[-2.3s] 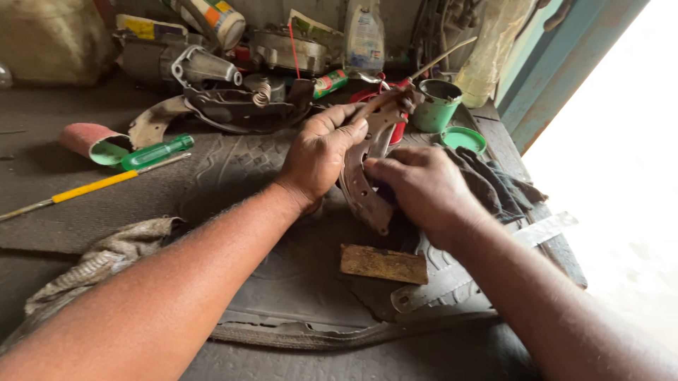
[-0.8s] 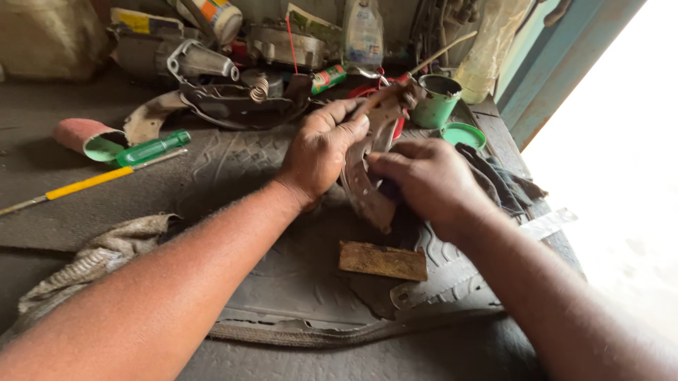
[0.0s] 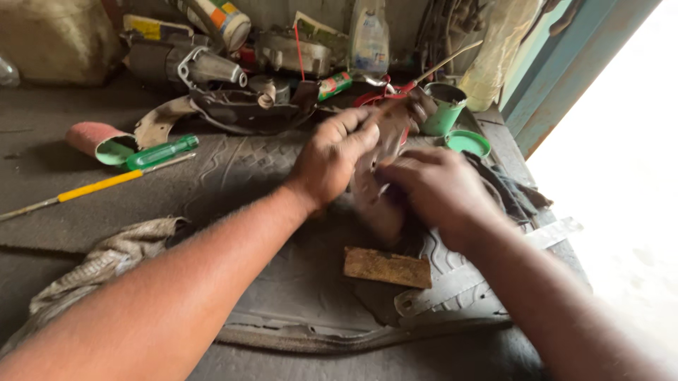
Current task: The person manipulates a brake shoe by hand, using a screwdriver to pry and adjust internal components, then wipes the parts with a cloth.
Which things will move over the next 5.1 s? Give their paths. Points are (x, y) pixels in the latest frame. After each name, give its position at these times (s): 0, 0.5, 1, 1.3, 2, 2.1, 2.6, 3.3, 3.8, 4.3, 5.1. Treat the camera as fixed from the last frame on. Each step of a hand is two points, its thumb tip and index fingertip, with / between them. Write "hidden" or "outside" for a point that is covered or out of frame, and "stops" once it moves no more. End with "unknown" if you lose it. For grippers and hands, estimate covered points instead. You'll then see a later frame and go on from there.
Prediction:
rusty brake shoe with lever: (373, 164) (367, 155) (363, 150) (360, 148) (364, 151) (368, 150) (371, 161) (366, 163) (359, 148) (369, 161) (370, 156)
left hand: (371, 130)/(388, 117) (368, 119)/(384, 106) (361, 114)/(380, 107) (360, 116)/(377, 109) (364, 118)/(380, 109) (365, 116)/(382, 111) (375, 125)/(392, 114) (373, 127)/(390, 113) (353, 117)/(369, 107) (367, 128)/(381, 114) (370, 121)/(383, 109)
right hand: (391, 164)/(385, 171) (405, 152)/(397, 157) (408, 150)/(399, 154) (405, 147)/(396, 153) (411, 150)/(402, 158) (400, 157)/(393, 163) (392, 157)/(387, 166) (387, 167)/(375, 168) (410, 146)/(401, 157) (388, 164)/(387, 175) (394, 161)/(389, 170)

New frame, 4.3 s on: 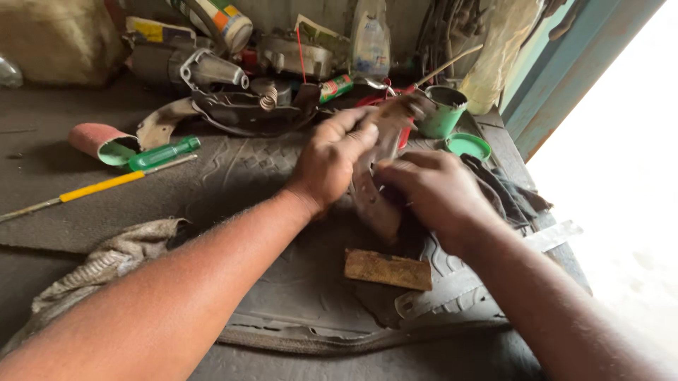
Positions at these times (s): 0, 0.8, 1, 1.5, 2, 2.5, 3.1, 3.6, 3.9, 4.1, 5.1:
rusty brake shoe with lever: (370, 162) (371, 157) (365, 152) (367, 161) (363, 151) (363, 156) (388, 180) (371, 152) (389, 176) (366, 150) (381, 168)
left hand: (368, 129)/(382, 115) (371, 123)/(384, 111) (365, 119)/(381, 108) (373, 125)/(387, 112) (361, 118)/(375, 106) (363, 120)/(378, 106) (401, 154)/(422, 140) (377, 126)/(399, 115) (400, 149)/(422, 141) (368, 124)/(392, 120) (382, 145)/(403, 156)
right hand: (389, 166)/(388, 176) (395, 163)/(390, 171) (400, 160)/(389, 165) (389, 168)/(382, 171) (404, 155)/(397, 161) (395, 162)/(391, 169) (535, 105)/(534, 113) (517, 100)/(518, 104) (539, 103)/(523, 107) (503, 98)/(492, 102) (518, 88)/(489, 94)

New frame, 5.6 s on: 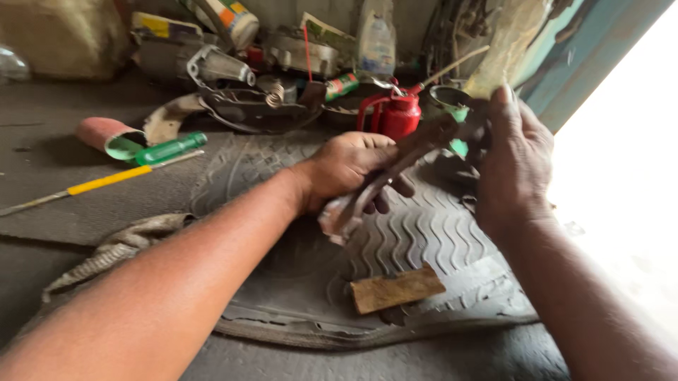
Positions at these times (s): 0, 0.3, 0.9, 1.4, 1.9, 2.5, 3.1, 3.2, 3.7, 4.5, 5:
rusty brake shoe with lever: (389, 169) (389, 167) (387, 171) (388, 171) (393, 168) (390, 163) (389, 167) (387, 159) (384, 156) (389, 156) (361, 163)
left hand: (398, 148)/(407, 167) (397, 150)/(405, 166) (397, 148)/(404, 165) (397, 150)/(399, 169) (399, 148)/(404, 167) (395, 143)/(405, 158) (398, 148)/(408, 163) (391, 142)/(403, 155) (388, 144)/(395, 153) (393, 138)/(399, 156) (378, 142)/(384, 161)
right hand: (509, 86)/(477, 103) (492, 97)/(473, 103) (496, 92)/(473, 104) (502, 92)/(471, 106) (506, 95)/(478, 91) (513, 84)/(470, 103) (504, 91)/(474, 105) (480, 91)/(466, 108) (463, 106)/(457, 92) (466, 108)/(475, 87) (513, 95)/(486, 130)

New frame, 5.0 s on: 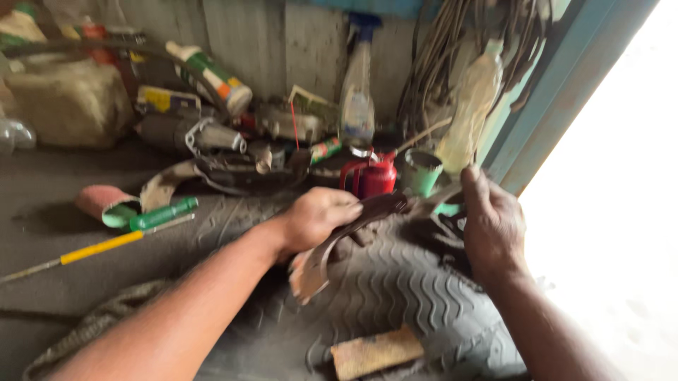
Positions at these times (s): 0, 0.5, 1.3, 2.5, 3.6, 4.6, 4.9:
rusty brake shoe with lever: (341, 231) (318, 245) (301, 255) (297, 255) (332, 255) (339, 246) (338, 249)
yellow-sleeved screwdriver shaft: (102, 247) (102, 247) (102, 247) hidden (428, 192) (408, 206) (425, 196)
dark greasy cloth: (447, 239) (447, 239) (440, 261) hidden (412, 281) stops
left hand: (355, 210)/(363, 227) (339, 224)/(334, 224) (246, 189)/(229, 186) (290, 109)/(297, 89) (333, 271)/(350, 236) (340, 266)/(349, 232) (334, 267)/(344, 233)
right hand: (466, 172)/(450, 198) (474, 202)/(481, 214) (428, 218)/(428, 220) (360, 245)/(360, 203) (446, 157)/(430, 172) (415, 175)/(414, 182) (429, 171)/(419, 179)

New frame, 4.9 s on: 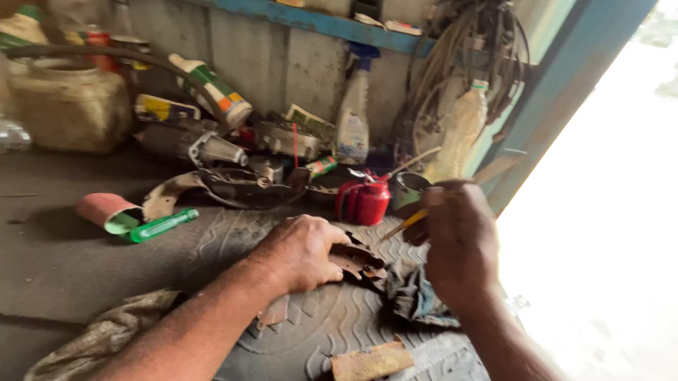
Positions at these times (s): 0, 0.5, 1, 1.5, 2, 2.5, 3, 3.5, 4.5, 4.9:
rusty brake shoe with lever: (341, 259) (341, 258) (340, 260) (331, 248) (277, 268) (274, 273) (272, 282) (272, 283) (271, 283) (319, 283)
yellow-sleeved screwdriver shaft: (422, 214) (415, 216) (413, 218) (457, 222) (399, 261) (415, 239) (389, 253) (393, 237) (382, 249) (433, 233)
left hand: (339, 276)/(348, 245) (336, 274)/(346, 245) (336, 274)/(344, 247) (323, 260)/(330, 230) (306, 247)/(302, 242) (309, 245)/(305, 237) (315, 245)/(307, 238) (313, 245)/(308, 240) (313, 246)/(309, 241) (332, 258)/(326, 249)
right hand: (432, 196)/(422, 201) (423, 198)/(417, 208) (414, 205)/(408, 214) (458, 210)/(448, 208) (396, 270)/(381, 256) (399, 241)/(398, 230) (370, 254)/(371, 242) (377, 236)/(373, 233) (361, 249)/(361, 240) (430, 211)/(421, 229)

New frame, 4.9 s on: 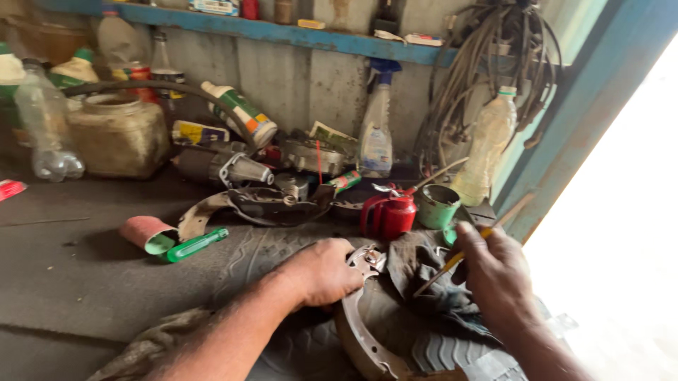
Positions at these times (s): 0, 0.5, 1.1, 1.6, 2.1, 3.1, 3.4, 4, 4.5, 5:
rusty brake shoe with lever: (350, 304) (346, 314) (322, 302) stops
yellow-sleeved screwdriver shaft: (466, 250) (458, 243) (444, 248) (368, 265) (412, 231) (390, 250) (397, 253) (392, 257) (388, 263) (383, 273)
green screwdriver handle: (197, 244) (197, 244) (197, 244) (197, 244) (226, 238) (291, 223) (316, 229) (319, 240) (329, 256) (337, 270)
left hand: (362, 277)/(354, 267) (346, 292)/(338, 283) (368, 276)/(368, 245) (380, 252)/(379, 245) (222, 235)/(230, 220) (307, 204)/(321, 188) (313, 236)/(331, 203) (316, 243)/(336, 205) (332, 255)/(354, 210) (341, 267)/(364, 226)
right hand: (461, 227)/(453, 247) (446, 245)/(444, 236) (425, 261)/(434, 249) (372, 287)/(377, 271) (413, 254)/(405, 253) (403, 262)/(408, 257) (408, 263)/(414, 257) (405, 266)/(409, 258) (410, 279)/(409, 268) (397, 285)/(407, 278)

